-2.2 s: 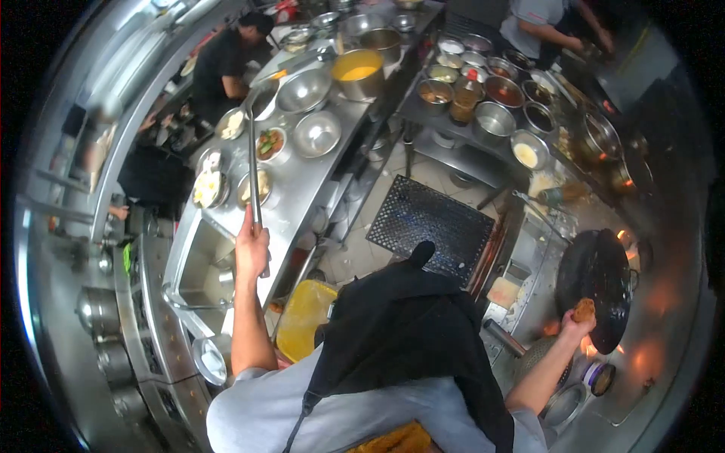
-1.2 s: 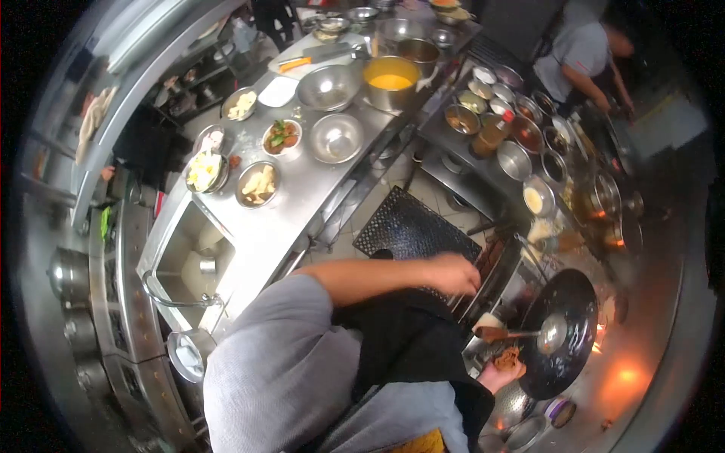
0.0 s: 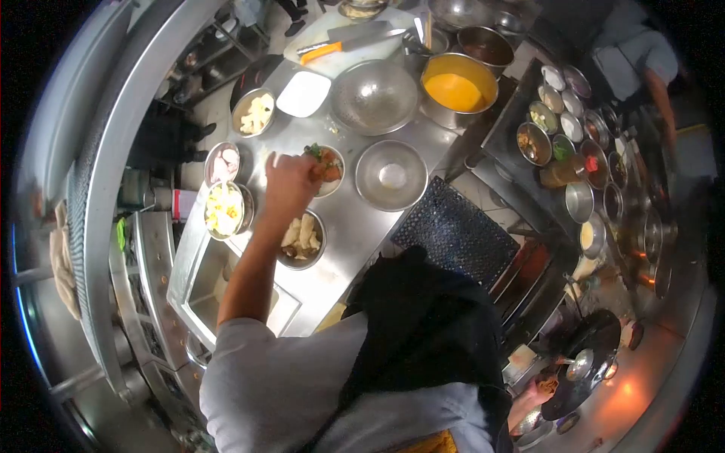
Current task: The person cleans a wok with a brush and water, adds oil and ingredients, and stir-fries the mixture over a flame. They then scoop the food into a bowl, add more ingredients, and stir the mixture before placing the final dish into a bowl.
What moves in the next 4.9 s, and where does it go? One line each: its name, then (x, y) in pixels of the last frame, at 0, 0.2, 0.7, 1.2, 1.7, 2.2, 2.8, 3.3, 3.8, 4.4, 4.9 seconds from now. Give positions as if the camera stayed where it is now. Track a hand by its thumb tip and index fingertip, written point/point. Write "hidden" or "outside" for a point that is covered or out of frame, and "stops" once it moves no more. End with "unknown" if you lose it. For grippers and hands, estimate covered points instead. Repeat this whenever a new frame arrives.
long metal ladle with wooden grip: (564, 362) (564, 362) (582, 360) (589, 408) (563, 425) (536, 444) (599, 374) (617, 406) outside outside (524, 444)
orange cloth: (547, 385) (548, 388) (563, 379) (563, 397) (481, 449) (471, 441) (512, 396) (492, 417) (455, 430) (443, 442) (414, 439)
left hand: (313, 172)/(308, 163) (352, 155)/(350, 145) (586, 375)/(578, 374) (586, 414)/(592, 413) (554, 435)/(563, 435) (547, 452)/(546, 452) (615, 373)/(612, 374) (614, 397)/(621, 398) (599, 450)/(605, 452) (578, 442)/(582, 447) (523, 452)/(523, 452)
right hand: (555, 383)/(556, 373) (557, 386)/(558, 375) (573, 382)/(573, 376) (573, 399)/(571, 391) outside/(487, 446) (475, 446)/(477, 439) (518, 403)/(517, 395) (497, 425)/(498, 419) (459, 437)/(460, 431) (447, 449)/(448, 443) (416, 447)/(417, 440)

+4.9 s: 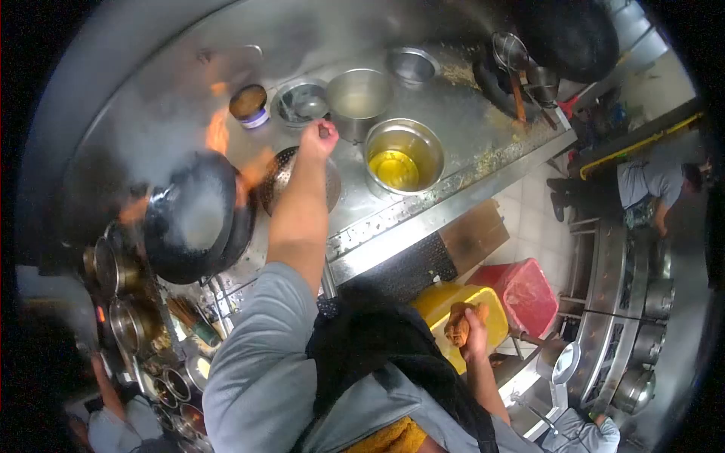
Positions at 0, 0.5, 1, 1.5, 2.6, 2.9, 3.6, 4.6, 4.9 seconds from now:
black wok: (193, 216) (193, 216) (193, 216) (193, 216) (193, 216) (201, 221) (193, 257) (184, 248) (184, 222)
long metal ladle with wooden grip: (317, 120) (221, 191) (163, 334) (283, 220) (398, 193) stops
orange cloth: (463, 325) (407, 331) (349, 347) (413, 323) (215, 284) (217, 274) (218, 313) (210, 304) (215, 283)
bamboo wok brush with green handle: (194, 323) (194, 323) (194, 323) (194, 323) (162, 325) (147, 286) (134, 291) (64, 249) (146, 200)
left hand: (322, 122)/(321, 122) (208, 231)/(209, 231) (182, 377)/(173, 356) (281, 282)/(267, 250) (183, 334)/(171, 333) (148, 305)/(139, 282) (128, 308)/(126, 283) (66, 268)/(57, 245) (160, 218)/(145, 207)
right hand: (468, 307)/(461, 304) (406, 315)/(398, 312) (342, 333)/(339, 331) (408, 310)/(404, 303) (205, 265)/(211, 271) (209, 261)/(211, 261) (210, 294)/(207, 293) (202, 293)/(200, 293) (208, 275)/(209, 273)

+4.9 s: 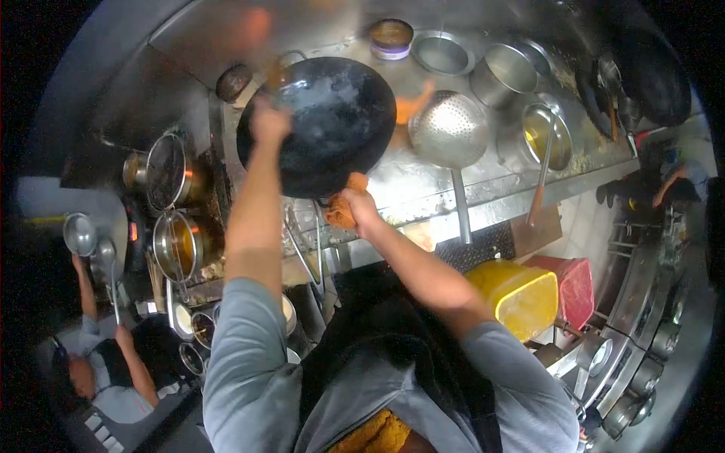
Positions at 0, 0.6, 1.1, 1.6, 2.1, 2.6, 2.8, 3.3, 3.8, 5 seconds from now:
black wok: (318, 127) (299, 135) (304, 133) (302, 133) (293, 139) (293, 139) (301, 136) (313, 133) stops
orange cloth: (344, 204) (344, 210) (349, 206) (347, 206) (360, 208) (365, 215) (347, 204) (354, 203) (402, 242) hidden
bamboo wok brush with green handle: (273, 88) (323, 114) (314, 89) (269, 91) (193, 124) (309, 156) (227, 111) (265, 127) (268, 228) (276, 238)
left hand: (290, 113)/(268, 97) (318, 143)/(308, 122) (317, 117)/(304, 99) (276, 127)/(262, 109) (201, 155)/(184, 144) (279, 210)/(276, 182) (237, 142)/(225, 133) (258, 155)/(257, 143) (281, 254)/(258, 240) (471, 431)/(470, 423)
right hand: (340, 193)/(337, 191) (339, 194)/(335, 195) (347, 191)/(344, 190) (345, 190)/(341, 188) (354, 189)/(356, 191) (368, 190)/(361, 200) (345, 184)/(339, 186) (352, 189)/(348, 186) (402, 238)/(403, 229) (381, 329)/(380, 325)

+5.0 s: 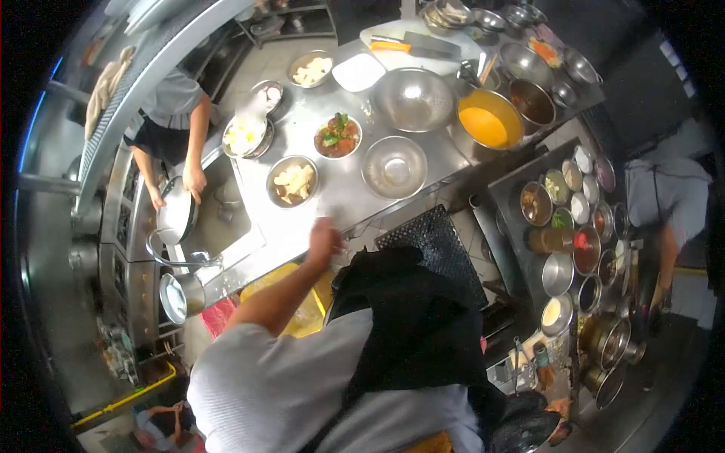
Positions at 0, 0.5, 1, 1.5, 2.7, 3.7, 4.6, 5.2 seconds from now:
long metal ladle with wooden grip: outside outside outside outside outside (538, 426) (651, 202) (616, 96)
small steel bowl of pale slices and mushrooms: (292, 182) (282, 169) (497, 214) (366, 452) (310, 432) (431, 442) (524, 385) (574, 202)
left hand: (328, 217)/(333, 225) (272, 185)/(271, 183) (477, 194)/(492, 185) outside outside (533, 409)/(540, 413) (600, 226)/(610, 178) (589, 69)/(584, 68)
right hand: (469, 327)/(467, 325) (479, 285)/(480, 284) (514, 290)/(514, 285) (343, 446)/(348, 449) (296, 422)/(299, 423) (407, 444)/(412, 443) (510, 407)/(513, 402) (576, 227)/(572, 228)

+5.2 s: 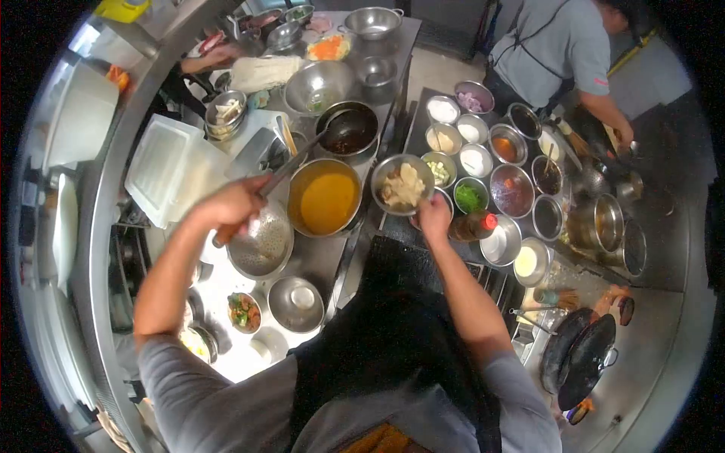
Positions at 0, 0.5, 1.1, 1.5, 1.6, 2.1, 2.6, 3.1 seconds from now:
long metal ladle with wooden grip: (289, 170) (304, 175) (301, 201) (296, 190) (300, 191) (304, 190) (311, 204) (308, 213)
small steel bowl of pale slices and mushrooms: (402, 185) (388, 171) (399, 179) (395, 180) (390, 176) (387, 169) (396, 184) (422, 237)
left hand: (261, 199)/(270, 174) (283, 202)/(292, 189) (281, 243)/(291, 226) (288, 228)/(291, 206) (294, 217)/(298, 202) (283, 217)/(288, 210) (296, 251)/(306, 233) (295, 263)/(300, 251)
right hand: (421, 198)/(421, 199) (406, 181)/(406, 182) (420, 192)/(416, 192) (413, 192)/(412, 191) (408, 187)/(408, 187) (405, 180)/(407, 181) (417, 194)/(414, 194) (444, 256)/(441, 252)

